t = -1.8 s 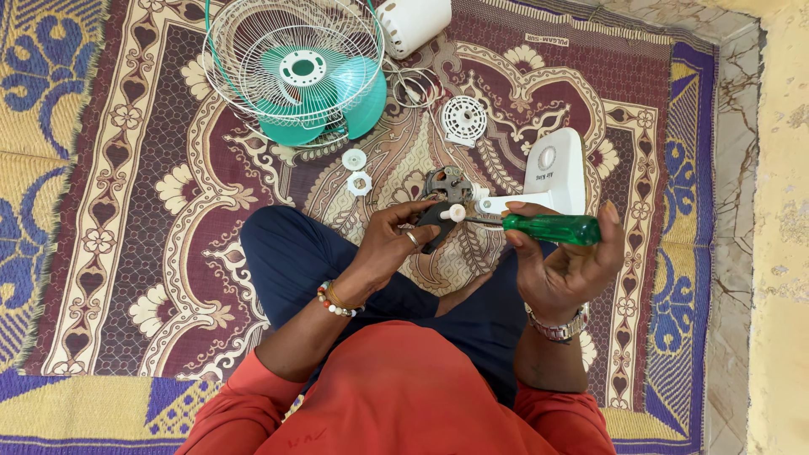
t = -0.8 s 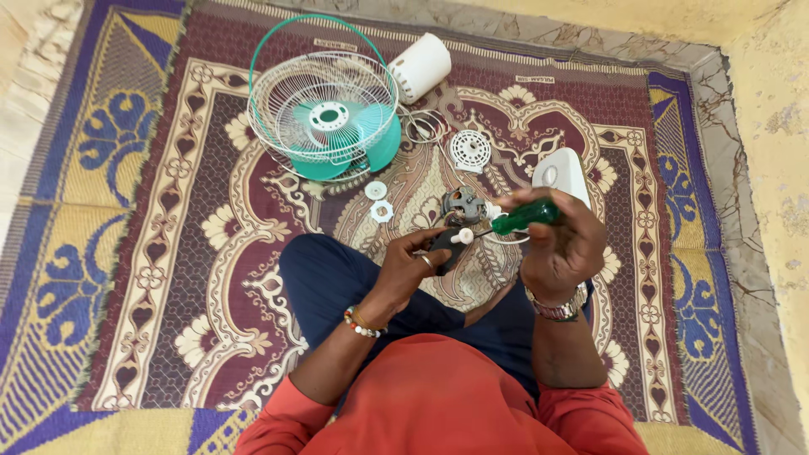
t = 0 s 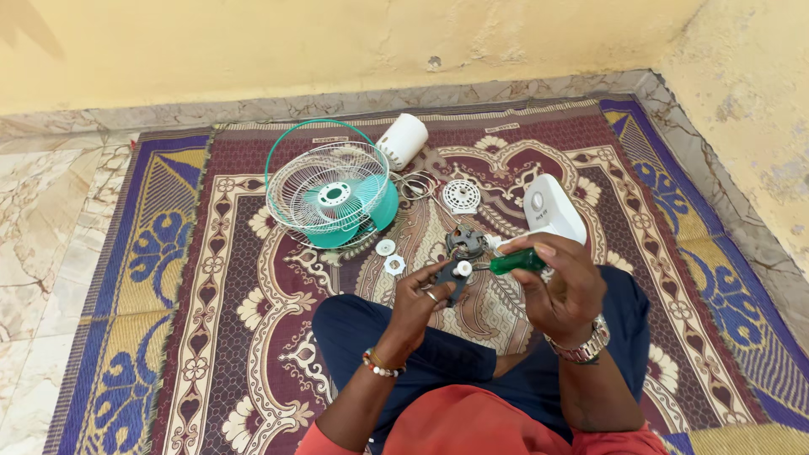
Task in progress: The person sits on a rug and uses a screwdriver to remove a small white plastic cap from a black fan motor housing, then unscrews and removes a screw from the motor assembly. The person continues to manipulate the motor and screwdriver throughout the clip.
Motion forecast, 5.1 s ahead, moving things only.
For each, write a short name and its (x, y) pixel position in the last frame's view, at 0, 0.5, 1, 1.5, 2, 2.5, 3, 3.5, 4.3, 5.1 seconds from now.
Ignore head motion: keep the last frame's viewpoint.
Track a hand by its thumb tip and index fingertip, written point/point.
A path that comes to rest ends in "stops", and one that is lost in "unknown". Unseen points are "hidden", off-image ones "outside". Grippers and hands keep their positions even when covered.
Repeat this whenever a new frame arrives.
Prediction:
green-handled screwdriver: (506, 264) (509, 263) (513, 243) (517, 242) (510, 248) (508, 243) (509, 246) (511, 253) (510, 243) (513, 252)
right hand: (512, 269)/(530, 240) (522, 274)/(530, 251) (527, 249)/(540, 230) (544, 245)/(547, 229) (514, 255)/(542, 237) (527, 242)/(531, 220) (502, 256)/(530, 228) (510, 261)/(530, 242) (533, 248)/(525, 228) (527, 251)/(525, 233)

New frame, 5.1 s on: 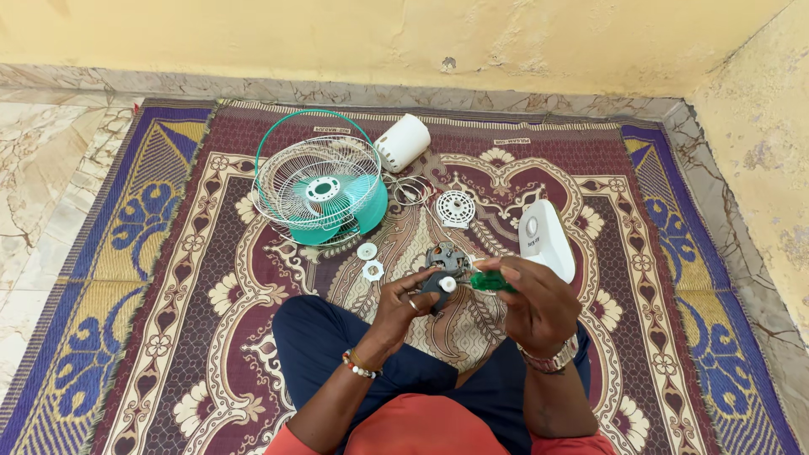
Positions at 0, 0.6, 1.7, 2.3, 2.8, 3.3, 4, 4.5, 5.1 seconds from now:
black gear housing with white knob: (435, 289) (440, 292) (441, 288) (434, 294) (428, 274) stops
left hand: (436, 298)/(440, 273) (439, 299)/(443, 272) (439, 297)/(441, 271) (436, 302)/(441, 278) (428, 285)/(427, 258) stops
right hand: (498, 282)/(499, 263) (487, 280)/(511, 273) (491, 284)/(503, 258) (504, 279)/(494, 297) (521, 297)/(491, 307) (512, 295)/(499, 305) (526, 274)/(490, 291) (526, 274)/(505, 282) (512, 248)/(495, 273)

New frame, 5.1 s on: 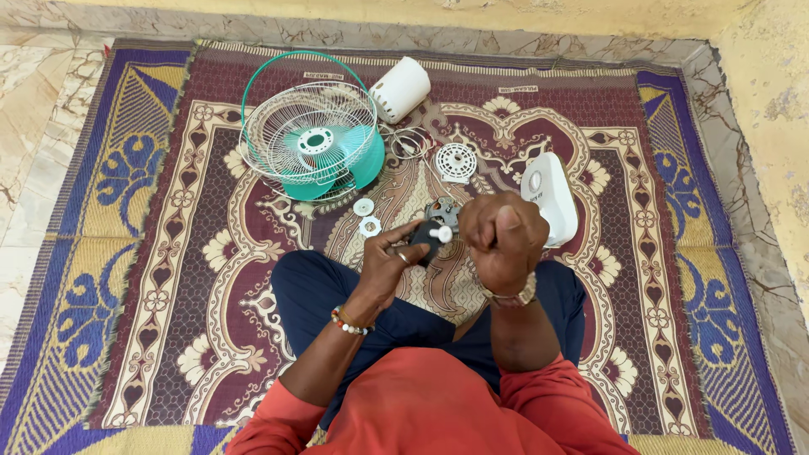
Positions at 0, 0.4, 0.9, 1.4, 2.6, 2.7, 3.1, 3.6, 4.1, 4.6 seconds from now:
green-handled screwdriver: (491, 240) (492, 240) (493, 271) (492, 289) (454, 283) (459, 282) (443, 280) (440, 282) (500, 253) (507, 265)
black gear housing with white knob: (429, 239) (403, 239) (424, 250) (434, 258) (378, 290) (379, 291) (375, 286) (374, 289) (396, 290) (417, 285)
left hand: (423, 251)/(422, 224) (402, 243)/(407, 221) (426, 275)/(422, 230) (435, 287)/(434, 243) (378, 298)/(376, 287) (377, 298)/(374, 286) (373, 286)/(370, 275) (372, 291)/(367, 278) (395, 291)/(394, 270) (415, 290)/(416, 261)
right hand: (515, 215)/(495, 242) (599, 239)/(559, 250) (454, 264)/(466, 247) (462, 263)/(470, 259) (475, 269)/(471, 270) (485, 267)/(479, 268) (461, 269)/(460, 269) (461, 271)/(460, 271) (549, 248)/(541, 241) (556, 260)/(547, 253)

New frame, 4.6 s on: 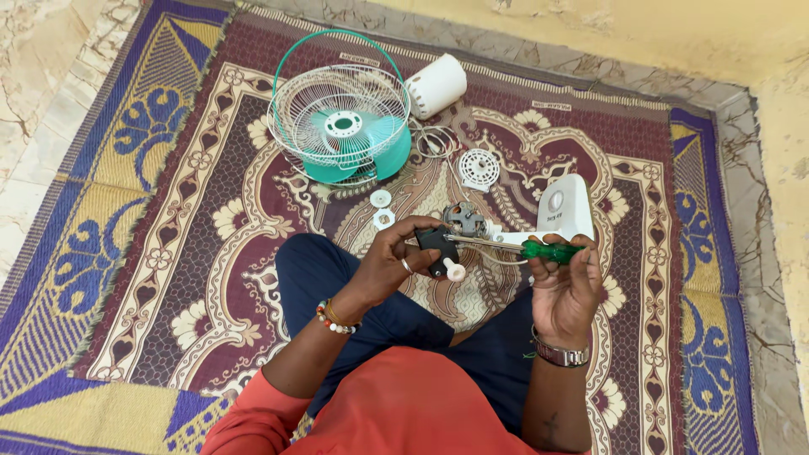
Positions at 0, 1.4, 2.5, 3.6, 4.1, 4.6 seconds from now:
green-handled screwdriver: (530, 249) (471, 252) (484, 247) (547, 224) stops
black gear housing with white knob: (437, 250) (383, 253) (400, 255) (451, 229) stops
left hand: (435, 255)/(441, 226) (381, 252)/(385, 235) (399, 254)/(403, 239) (448, 229)/(456, 209) stops
right hand: (583, 253)/(574, 244) (485, 240)/(487, 240) (511, 236)/(509, 238) (605, 224)/(593, 220) stops

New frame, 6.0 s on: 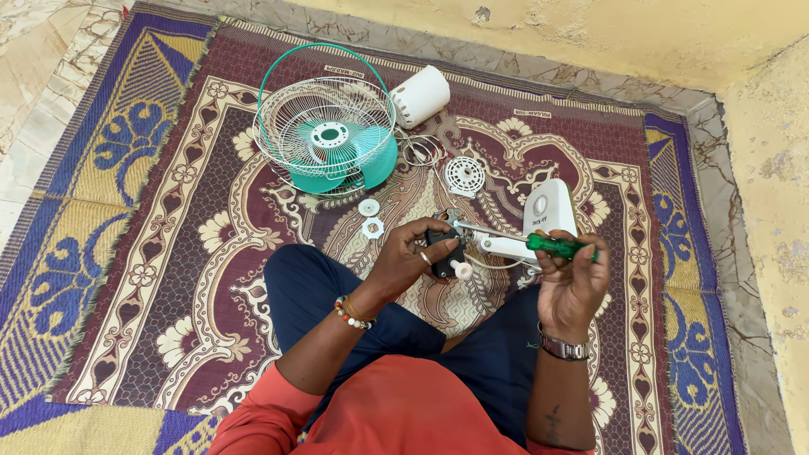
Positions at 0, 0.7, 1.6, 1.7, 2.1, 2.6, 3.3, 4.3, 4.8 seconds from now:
green-handled screwdriver: (533, 241) (536, 273) (538, 268) (538, 267) (537, 271) (525, 271) (521, 266) (540, 280) (523, 297)
black gear housing with white knob: (445, 252) (438, 245) (436, 243) (435, 242) (436, 239) (432, 232) (433, 229) (447, 234) (456, 239)
left hand: (451, 244)/(455, 234) (447, 239)/(448, 226) (445, 238)/(446, 222) (445, 237)/(445, 222) (447, 235)/(445, 219) (446, 228)/(442, 215) (447, 228)/(444, 214) (459, 234)/(458, 220) (466, 238)/(467, 224)
right hand: (591, 248)/(583, 238) (574, 310)/(602, 289) (579, 301)/(605, 283) (579, 301)/(605, 283) (571, 308)/(605, 284) (550, 313)/(588, 298) (539, 307)/(584, 287) (595, 351)/(580, 320) (531, 323)/(570, 325)

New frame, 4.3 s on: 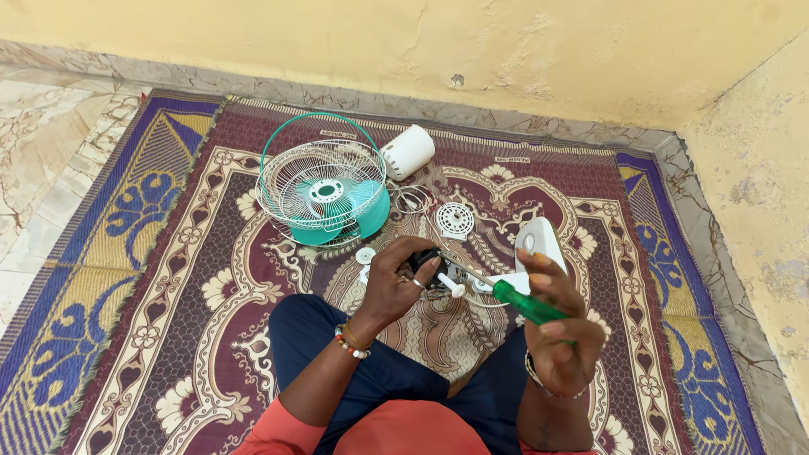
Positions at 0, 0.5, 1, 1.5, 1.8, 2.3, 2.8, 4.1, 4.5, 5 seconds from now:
green-handled screwdriver: (507, 292) (495, 310) (493, 302) (497, 298) (513, 300) (508, 299) (480, 290) (465, 295) (452, 298) (469, 302)
black gear housing with white knob: (426, 264) (434, 267) (429, 261) (428, 258) (428, 258) (420, 250) (409, 229) (406, 223) stops
left hand: (437, 262)/(435, 249) (444, 265)/(443, 251) (439, 261)/(437, 247) (438, 260)/(435, 243) (440, 257)/(435, 240) (434, 250)/(428, 231) (422, 235)/(416, 210) (418, 238)/(424, 221) (415, 234)/(425, 217) (416, 242)/(418, 225)
right hand: (566, 351)/(548, 324) (507, 334)/(541, 331) (496, 335)/(530, 329) (538, 342)/(545, 322) (569, 348)/(579, 316) (542, 334)/(569, 320) (482, 319)/(500, 294) (454, 300)/(465, 285) (462, 297)/(440, 287) (462, 310)/(479, 290)

